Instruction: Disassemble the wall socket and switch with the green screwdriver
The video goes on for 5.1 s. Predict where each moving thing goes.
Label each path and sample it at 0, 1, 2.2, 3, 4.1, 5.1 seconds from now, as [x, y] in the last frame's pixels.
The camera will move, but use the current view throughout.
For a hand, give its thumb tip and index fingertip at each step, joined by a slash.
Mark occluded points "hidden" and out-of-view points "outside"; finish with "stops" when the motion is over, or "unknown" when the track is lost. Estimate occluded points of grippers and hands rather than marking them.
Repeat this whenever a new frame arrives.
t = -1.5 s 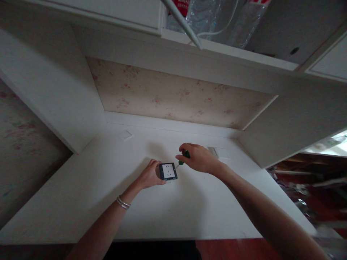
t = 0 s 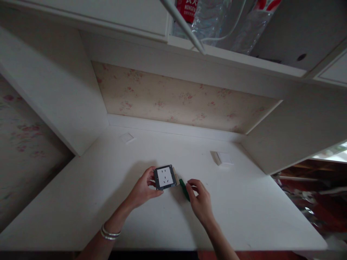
left hand: [162, 191]/[157, 169] [157, 181]/[159, 170] [160, 178]/[161, 175] [161, 179]/[163, 179] [156, 185]/[159, 180] [154, 181]/[155, 182]
right hand: [187, 185]/[186, 183] [175, 180]/[172, 176] [175, 181]/[173, 177] [176, 182]/[173, 179] [171, 182]/[169, 180] [168, 186]/[167, 182]

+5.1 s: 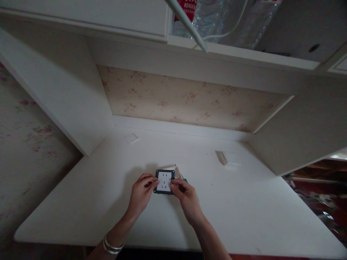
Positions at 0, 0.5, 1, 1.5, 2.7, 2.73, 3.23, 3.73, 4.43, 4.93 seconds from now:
dark-edged socket module: [164, 181] [167, 183] [165, 183] [164, 182] [176, 192] [176, 192] [167, 190] [158, 190] [140, 160] [126, 146]
small screw: hidden [162, 184] [168, 184] hidden hidden hidden hidden [121, 152] stops
small screw: hidden [173, 183] [171, 185] hidden hidden hidden hidden [114, 151] stops
left hand: [158, 181]/[159, 182] [160, 183]/[160, 184] [168, 187]/[169, 186] [169, 186]/[171, 184] [136, 142]/[137, 143] [136, 141]/[137, 143] [121, 147]/[121, 148] [114, 148]/[113, 149] [133, 165]/[134, 168] unknown
right hand: [171, 185]/[171, 182] [173, 186]/[172, 180] [172, 187]/[172, 181] [171, 188]/[172, 184] [186, 200]/[186, 203] [187, 200]/[187, 203] [178, 196]/[179, 201] [169, 194]/[170, 198] [171, 187]/[171, 184] [174, 196]/[172, 184]

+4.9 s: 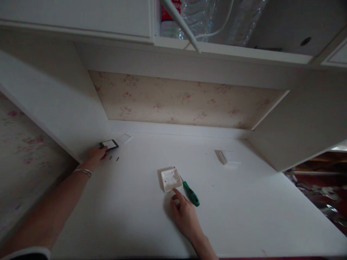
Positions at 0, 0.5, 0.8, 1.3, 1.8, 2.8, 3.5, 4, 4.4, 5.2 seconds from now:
dark-edged socket module: [121, 152] [112, 142] [110, 140] stops
white socket back box: [171, 179] [162, 174] [146, 164] [140, 153] [129, 141] [128, 138] stops
wall switch body: [230, 157] [230, 157] [230, 157] [230, 157] [230, 157] [230, 157] [230, 158] [191, 163] [165, 184] [165, 192]
white switch cover frame: [232, 156] [232, 156] [232, 156] [232, 156] [232, 156] [232, 156] [230, 156] [192, 162] [165, 183] [165, 191]
white switch rocker: hidden hidden hidden hidden hidden hidden hidden [194, 160] [168, 180] [169, 189]
white switch rocker: hidden hidden hidden hidden hidden hidden hidden [188, 162] [162, 184] [162, 189]
right hand: [173, 201]/[171, 189] [163, 196]/[160, 186] [150, 184]/[147, 173] [182, 199]/[179, 197] [195, 212]/[191, 211] [222, 172]/[224, 169] [224, 160]/[238, 158] [191, 172]/[202, 161] [164, 197]/[173, 181] [174, 211]/[175, 197]

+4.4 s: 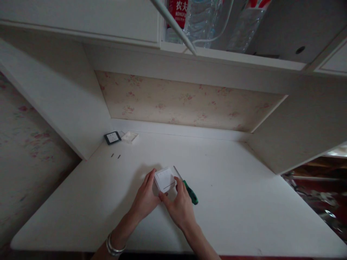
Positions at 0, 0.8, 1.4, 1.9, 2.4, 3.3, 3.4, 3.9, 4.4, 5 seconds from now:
green-handled screwdriver: [186, 186] [186, 186] [186, 186] [186, 186] [186, 186] [186, 186] [186, 186] [186, 186] [186, 186] [197, 193]
wall switch body: [165, 181] [165, 188] stops
white switch cover frame: [165, 179] [165, 187] [164, 177] [145, 146] [141, 138] stops
white switch rocker: [168, 178] [169, 186] stops
white switch rocker: [162, 181] [162, 186] [162, 189] stops
left hand: [161, 192]/[156, 168] [159, 203]/[159, 173] [159, 189]/[157, 167] [146, 152]/[142, 145] [143, 144]/[137, 138] [148, 142]/[147, 142] [148, 142]/[147, 141] [163, 168]/[165, 166] [169, 192]/[170, 176] [170, 197]/[170, 180]
right hand: [164, 193]/[173, 177] [173, 206]/[174, 193] [177, 203]/[177, 193] [178, 205]/[176, 203] [178, 202]/[175, 204] [178, 203]/[175, 204] [178, 202]/[175, 205] [188, 196]/[186, 195] [189, 191]/[189, 186] [203, 188]/[202, 190]

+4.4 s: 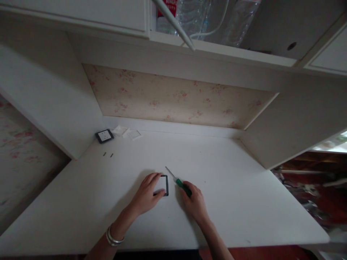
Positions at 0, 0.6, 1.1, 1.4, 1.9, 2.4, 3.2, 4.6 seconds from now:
green-handled screwdriver: [180, 183] [190, 190] [182, 185] [182, 178] [190, 185] [191, 190] [189, 188] [185, 189]
left hand: [163, 190]/[164, 175] [163, 195]/[164, 178] [163, 195]/[163, 178] [163, 196]/[164, 179] [164, 199]/[167, 179] stops
right hand: [182, 189]/[183, 183] [196, 186]/[194, 187] [185, 183]/[181, 185] [185, 175]/[182, 178] [192, 179]/[192, 184] [195, 182]/[195, 188] [193, 190]/[191, 191] [192, 194]/[187, 201]

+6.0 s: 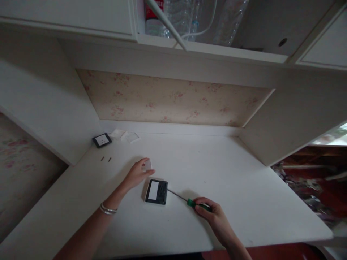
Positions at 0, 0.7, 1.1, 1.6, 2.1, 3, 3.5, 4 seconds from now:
green-handled screwdriver: [191, 203] [190, 211] [185, 199] [179, 194] [182, 200] [182, 199] stops
white switch rocker: [147, 165] [140, 146] [135, 145] stops
white switch rocker: [153, 190] [153, 190] [153, 190] [153, 191] [153, 190] [124, 178] [113, 162] [110, 153]
left hand: [154, 170]/[150, 160] [148, 151]/[145, 144] [149, 182]/[151, 172] [153, 203]/[158, 181] [153, 203]/[158, 182] [132, 179]/[129, 169] [118, 164]/[114, 158] [115, 156]/[111, 150]
right hand: [196, 206]/[195, 205] [193, 221]/[193, 211] [190, 201]/[188, 201] [183, 194]/[180, 195] [186, 196]/[185, 198] [189, 199]/[190, 200] stops

